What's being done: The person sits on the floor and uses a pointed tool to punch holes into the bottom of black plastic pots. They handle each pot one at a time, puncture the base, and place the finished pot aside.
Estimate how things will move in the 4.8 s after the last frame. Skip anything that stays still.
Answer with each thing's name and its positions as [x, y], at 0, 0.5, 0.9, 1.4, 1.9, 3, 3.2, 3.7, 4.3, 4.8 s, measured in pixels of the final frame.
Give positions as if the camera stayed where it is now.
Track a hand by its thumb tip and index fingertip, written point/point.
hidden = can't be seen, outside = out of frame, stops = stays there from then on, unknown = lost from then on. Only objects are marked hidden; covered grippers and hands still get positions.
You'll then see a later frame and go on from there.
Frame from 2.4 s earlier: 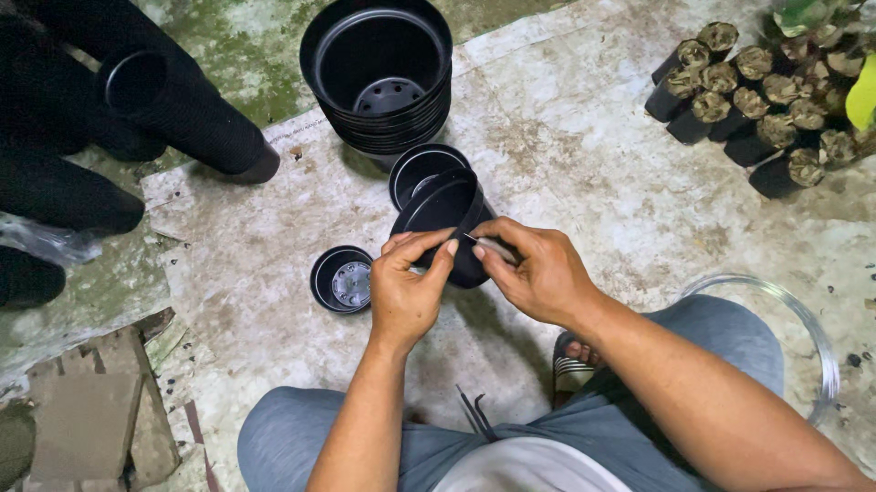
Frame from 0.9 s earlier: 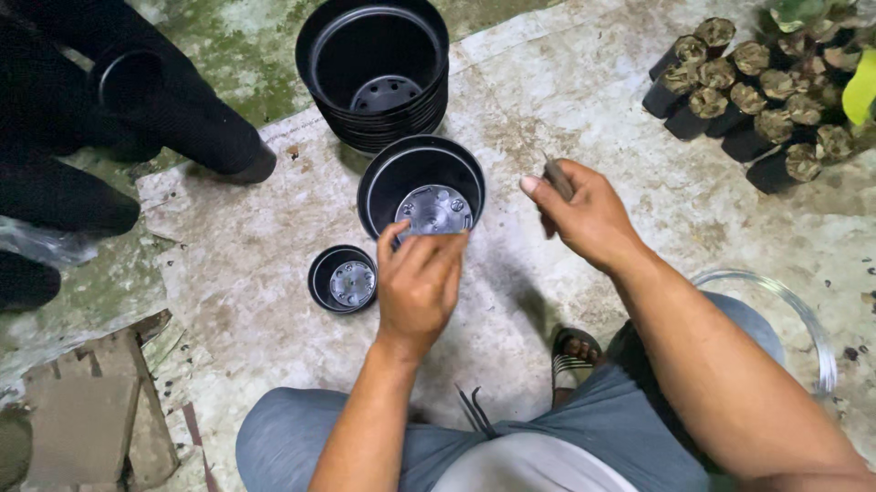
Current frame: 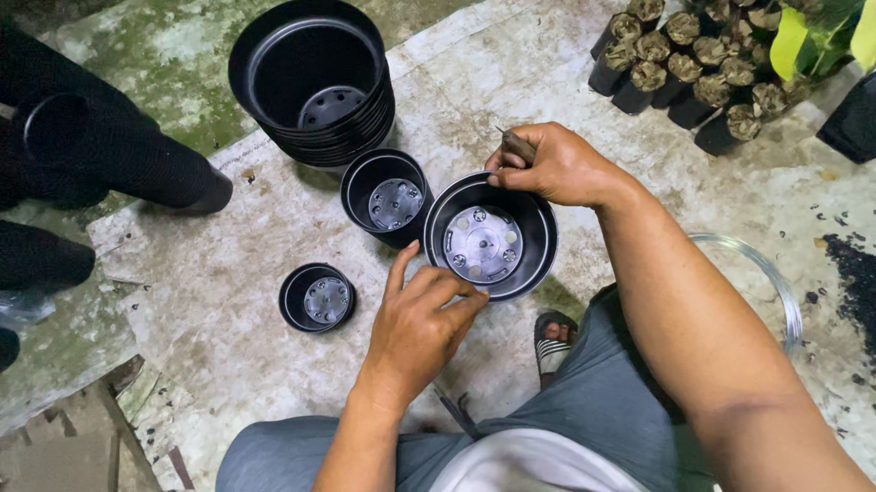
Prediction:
small black plastic pot: [490, 236] [491, 239] [414, 216] [404, 218] [400, 217] [390, 215] [393, 217] [333, 157] [380, 179] [380, 179]
pointed awl tool: [517, 145] [515, 147] [500, 159] [448, 242] [451, 243] [453, 245] [457, 248] [480, 260] [475, 268] [476, 272]
left hand: [474, 311]/[485, 299] [476, 314]/[485, 304] [435, 260]/[434, 248] [413, 241]/[412, 229] [416, 244]/[414, 231] [437, 262]/[438, 231] [435, 268]/[444, 236] [379, 229]/[383, 202] [345, 302]/[342, 302] [347, 303]/[346, 300]
right hand: [494, 183]/[495, 178] [493, 186]/[493, 180] [492, 155]/[491, 160] [433, 250]/[427, 232] [437, 250]/[430, 235] [446, 257]/[459, 242] [449, 261]/[456, 245] [467, 273]/[453, 256] [465, 280]/[465, 269] [462, 282]/[465, 277]

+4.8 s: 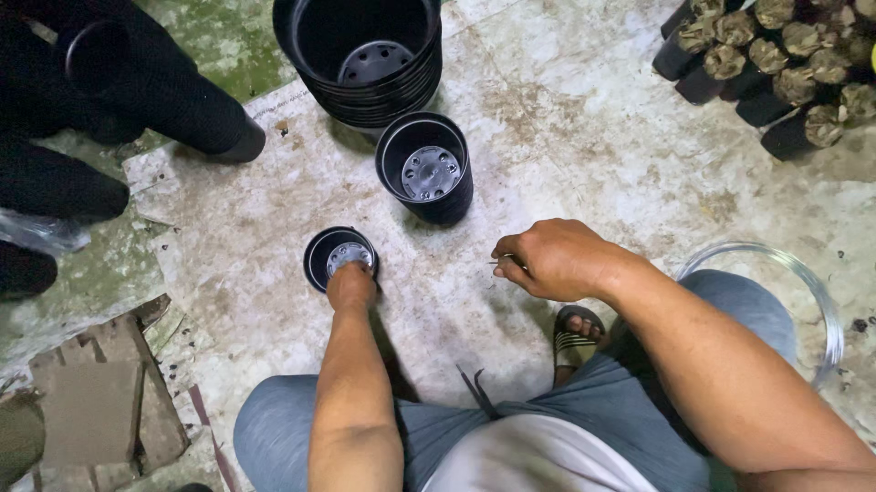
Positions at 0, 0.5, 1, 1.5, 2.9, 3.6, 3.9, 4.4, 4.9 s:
small black plastic pot: [339, 258] [324, 253] [378, 170] [425, 190] [387, 198] [546, 208] [537, 208] [448, 192] [441, 191]
pointed awl tool: [506, 261] [501, 253] [471, 216] [473, 218] [542, 189] [606, 116] [595, 115] [492, 224] [486, 223]
left hand: [366, 273]/[365, 269] [345, 245]/[338, 246] [372, 198]/[365, 181] [434, 214]/[431, 199] [407, 224]/[410, 204] [498, 290]/[513, 267] [490, 290]/[508, 275] [446, 219]/[444, 199] [445, 220]/[443, 200]
right hand: [492, 270]/[494, 264] [491, 263]/[490, 246] [455, 224]/[448, 202] [457, 223]/[455, 205] [511, 195]/[509, 193] [563, 151]/[565, 142] [554, 144]/[559, 141] [477, 228]/[474, 208] [468, 229]/[465, 210]

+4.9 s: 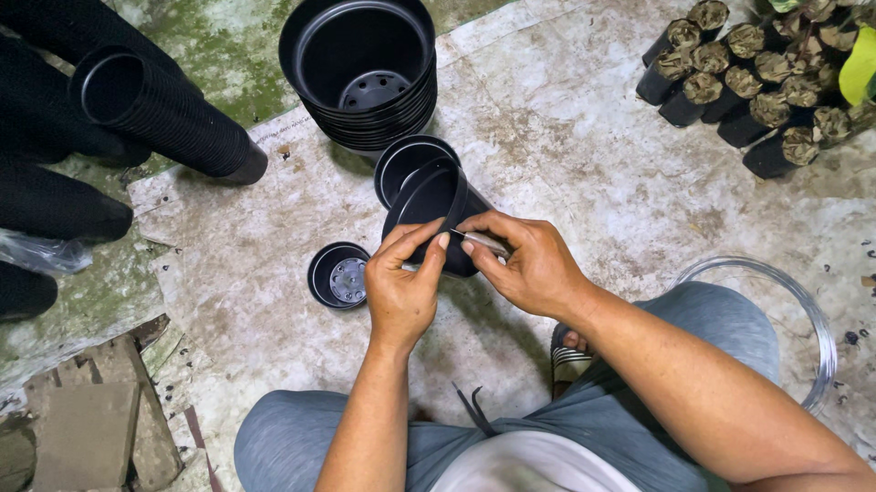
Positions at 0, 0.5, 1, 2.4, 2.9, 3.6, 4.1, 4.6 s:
small black plastic pot: [439, 213] [419, 207] [402, 200] [511, 229] [509, 227] [451, 224] [449, 223] [435, 224]
pointed awl tool: [483, 242] [476, 242] [535, 211] [569, 129] [567, 126] [478, 249] stops
left hand: [444, 239]/[441, 220] [457, 250]/[462, 227] [424, 245]/[429, 224] [498, 306]/[508, 296] [498, 303]/[511, 295] [435, 238]/[434, 227] [440, 240]/[440, 229] [443, 246]/[443, 230]
right hand: [466, 247]/[463, 229] [464, 251]/[477, 238] [507, 213]/[498, 212] [543, 128]/[533, 152] [550, 121]/[530, 152] [468, 251]/[462, 232] stops

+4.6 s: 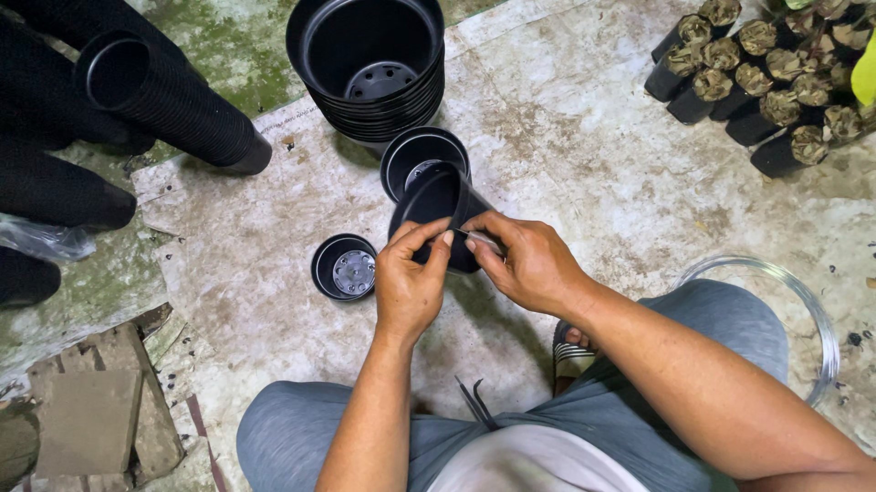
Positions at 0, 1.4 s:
small black plastic pot: [442, 215] [380, 138]
pointed awl tool: [483, 241] [508, 265]
left hand: [449, 237]/[450, 222] [414, 212]/[414, 186]
right hand: [470, 245]/[468, 230] [498, 278]/[492, 264]

